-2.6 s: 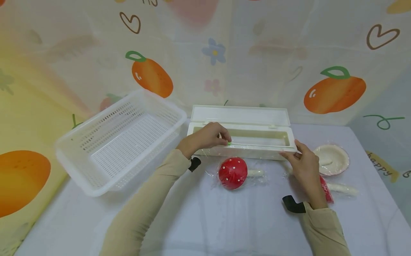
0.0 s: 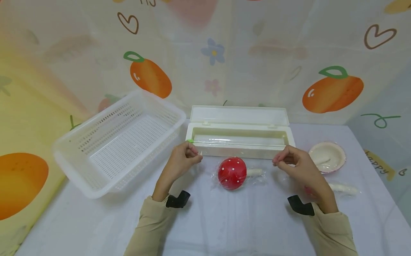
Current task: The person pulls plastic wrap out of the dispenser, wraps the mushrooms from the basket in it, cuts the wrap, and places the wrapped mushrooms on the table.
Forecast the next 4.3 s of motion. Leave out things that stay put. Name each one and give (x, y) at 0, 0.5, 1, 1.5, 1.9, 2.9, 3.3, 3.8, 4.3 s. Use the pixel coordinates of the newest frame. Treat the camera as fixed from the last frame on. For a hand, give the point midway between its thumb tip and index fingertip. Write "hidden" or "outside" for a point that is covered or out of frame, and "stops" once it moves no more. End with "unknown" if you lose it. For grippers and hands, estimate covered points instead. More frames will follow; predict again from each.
clear plastic wrap sheet: (238, 167) (237, 172) (234, 174) (236, 176) (236, 177) (235, 169) (234, 172) (231, 177) (234, 172)
left hand: (196, 154) (206, 164) (212, 165) (215, 166) (218, 181) (225, 169) (228, 175) (222, 180) (223, 174)
right hand: (272, 162) (263, 173) (250, 190) (249, 178) (243, 176) (246, 174) (240, 175) (241, 175) (243, 178)

